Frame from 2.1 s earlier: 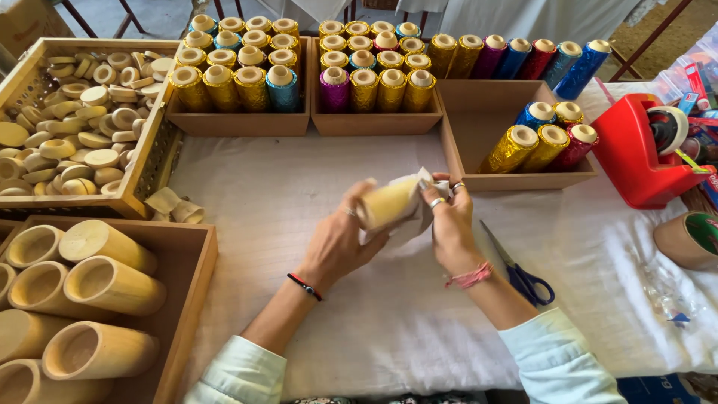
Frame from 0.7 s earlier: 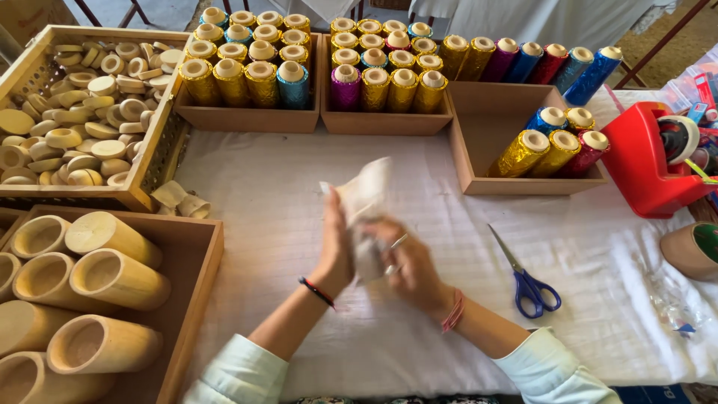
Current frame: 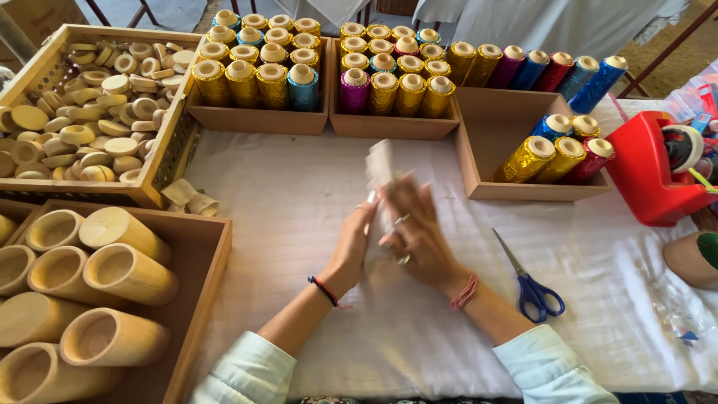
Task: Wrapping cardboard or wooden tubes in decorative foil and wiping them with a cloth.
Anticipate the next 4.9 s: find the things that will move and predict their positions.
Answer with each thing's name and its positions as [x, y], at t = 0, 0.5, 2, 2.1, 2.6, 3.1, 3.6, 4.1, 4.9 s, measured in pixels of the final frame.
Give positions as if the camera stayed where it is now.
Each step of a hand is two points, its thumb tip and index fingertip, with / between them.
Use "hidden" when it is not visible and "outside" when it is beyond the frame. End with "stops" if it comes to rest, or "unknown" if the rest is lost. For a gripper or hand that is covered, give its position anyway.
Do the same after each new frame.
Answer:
plain wooden tube: [379, 219] [375, 208] [379, 193] [387, 201] [382, 214] [376, 204] [371, 202] [392, 212] [439, 217]
white wiping cloth: [381, 185] [398, 187] [357, 216] [363, 205] [397, 175] [408, 193] [435, 188] [399, 209] [406, 197]
left hand: [369, 201]/[388, 199] [360, 210]/[377, 191] [355, 205]/[382, 206] [353, 194]/[380, 197] [365, 200]/[386, 194] [391, 220]/[386, 205] [370, 204]/[369, 196] [377, 212]/[395, 203] [428, 255]/[429, 217]
right hand: [376, 249]/[374, 200] [383, 238]/[407, 186] [359, 302]/[360, 229] [368, 294]/[359, 226] [380, 258]/[388, 195] [413, 216]/[415, 189] [480, 180]/[463, 176] [408, 220]/[417, 178] [465, 185]/[445, 188]

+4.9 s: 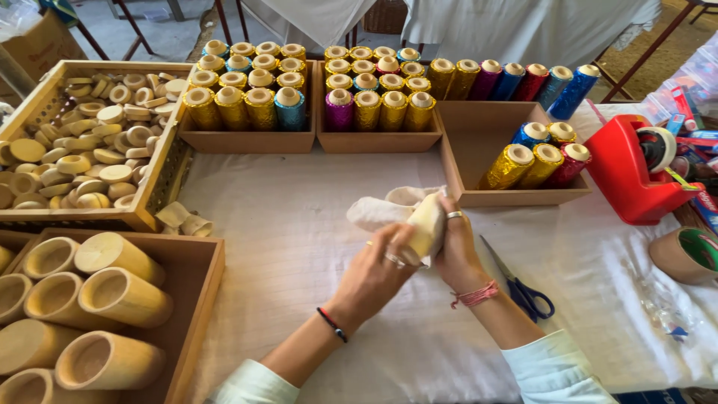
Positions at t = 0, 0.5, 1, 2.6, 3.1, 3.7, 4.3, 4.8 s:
plain wooden tube: [422, 228] [420, 237] [393, 223] [391, 220] [387, 220] [389, 221] [405, 213] [399, 225]
white wiping cloth: [390, 211] [404, 220] [410, 227] [403, 225] [398, 227] [400, 229] [416, 229] [407, 196]
left hand: [414, 265]/[410, 229] [407, 266]/[403, 233] [373, 229]/[372, 227] unknown
right hand: [446, 195]/[428, 199] [440, 202]/[425, 212] [424, 209]/[424, 207] [421, 205]/[417, 210] [419, 204]/[415, 210] [420, 204]/[416, 210] [429, 200]/[421, 206] [429, 205]/[421, 213]

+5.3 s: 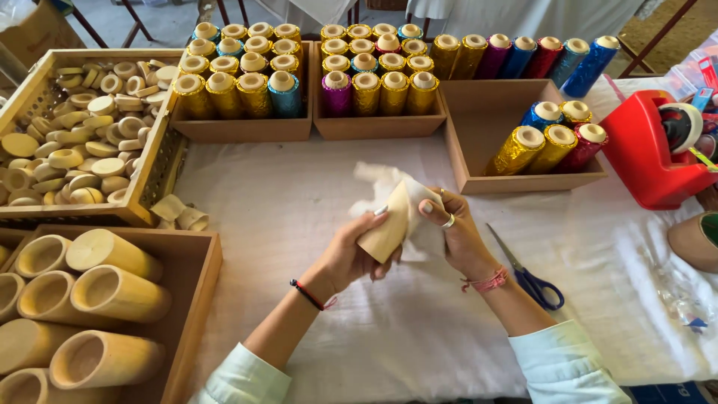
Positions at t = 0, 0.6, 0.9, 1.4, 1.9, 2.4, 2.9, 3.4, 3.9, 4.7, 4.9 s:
plain wooden tube: [389, 226] [392, 222] [356, 233] [364, 205] [415, 242] [387, 229] [385, 221] [391, 215] [407, 243] [410, 238] [419, 244]
white wiping cloth: [399, 200] [404, 197] [370, 217] [358, 218] [426, 209] [396, 215] [397, 237] [408, 257] [419, 251] [419, 257] [437, 253]
left hand: [388, 219]/[393, 224] [403, 240]/[380, 209] [361, 220]/[386, 221] [362, 221]/[372, 205] [426, 275]/[404, 202] [395, 255]/[376, 189] [394, 265]/[366, 191] [409, 271]/[367, 188] [412, 284]/[397, 208] [425, 293]/[405, 211] [426, 293]/[382, 197]
right hand: [422, 203]/[410, 198] [415, 199]/[416, 200] [375, 271]/[364, 236] [369, 250]/[385, 199] [432, 194]/[389, 199] [380, 243]/[395, 208] [376, 254]/[387, 215] [402, 233]/[386, 212] [422, 217]/[396, 209] [416, 217]/[387, 208] [414, 210]/[380, 210]

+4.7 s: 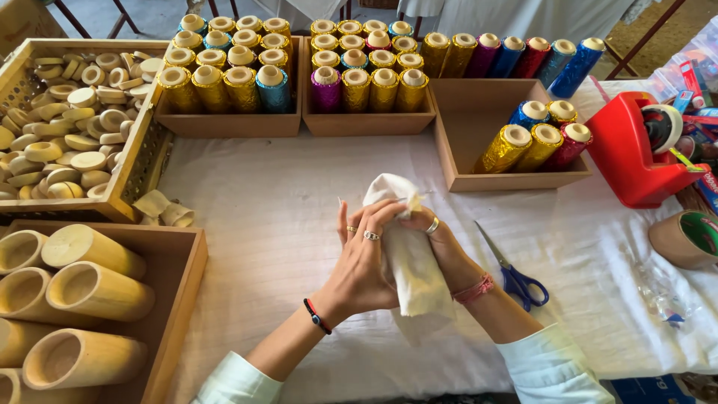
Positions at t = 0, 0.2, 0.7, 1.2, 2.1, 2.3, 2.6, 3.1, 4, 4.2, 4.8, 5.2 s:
plain wooden tube: [402, 233] [411, 238] [376, 223] [386, 231] [384, 231] [397, 233] [375, 220] [385, 217] [406, 244] [376, 207] [370, 210] [352, 219]
white wiping cloth: [411, 252] [428, 247] [388, 248] [407, 264] [390, 231] [406, 247] [397, 254] [395, 255] [416, 257] [416, 238] [400, 190] [397, 210]
left hand: [416, 287]/[398, 205] [417, 287]/[376, 191] [395, 257]/[355, 187] [410, 277]/[380, 201] [375, 254]/[370, 201] [385, 253]/[384, 208] [400, 261]/[349, 189] [404, 257]/[367, 198] [409, 261]/[400, 220] [392, 232]/[368, 188] [377, 227]/[354, 194] [315, 190]/[338, 220]
right hand: [408, 212]/[379, 204] [407, 205]/[373, 205] [378, 236]/[375, 215] [390, 231]/[385, 210] [379, 234]/[385, 207] [418, 211]/[387, 203] [386, 225]/[382, 210] [405, 206]/[378, 214] [407, 222]/[404, 213] [422, 192]/[414, 197] [399, 210]/[404, 190] [367, 240]/[373, 216]

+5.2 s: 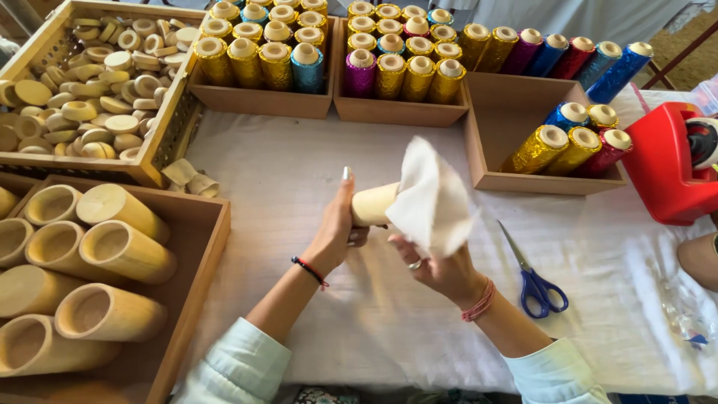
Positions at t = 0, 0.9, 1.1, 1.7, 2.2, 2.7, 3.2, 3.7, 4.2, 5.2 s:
plain wooden tube: [381, 205] [314, 156] [317, 149] [321, 156] stops
white wiping cloth: [431, 200] [415, 220] [406, 222] [403, 223] [402, 225] [403, 225] [402, 224] [402, 224] [403, 226] [406, 213]
left hand: [345, 173]/[365, 206] [334, 167]/[309, 146] [331, 172]/[306, 146] [222, 60]/[205, 48] [141, 131]/[117, 120] [124, 136]/[100, 127] [92, 134]/[81, 128] [45, 120]/[52, 106] [71, 140]/[50, 127] [173, 75]/[163, 57]
right hand: [397, 228]/[407, 203] [434, 199]/[437, 186] [415, 209]/[416, 198] [407, 218]/[407, 208] [401, 225]/[404, 216] [401, 225]/[402, 217] [401, 226]/[402, 217] [402, 226]/[402, 217] [403, 226]/[402, 216] [402, 232]/[403, 222]

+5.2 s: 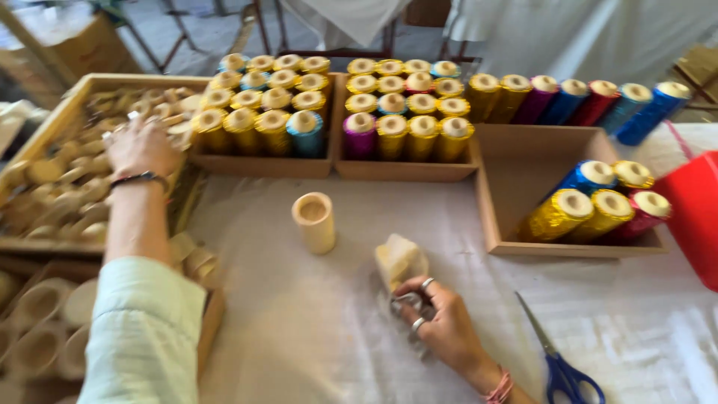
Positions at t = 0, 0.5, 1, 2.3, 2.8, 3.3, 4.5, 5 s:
white wiping cloth: [401, 283] [400, 273] [405, 283] [422, 295] [420, 294] [425, 289] [412, 294] [421, 299]
right hand: [397, 306]/[398, 293] [400, 305]/[401, 292] [398, 311]/[400, 297] [432, 287]/[419, 268] [427, 297]/[418, 277] [426, 300]/[419, 281] [429, 297]/[421, 282] [432, 301]/[424, 293]

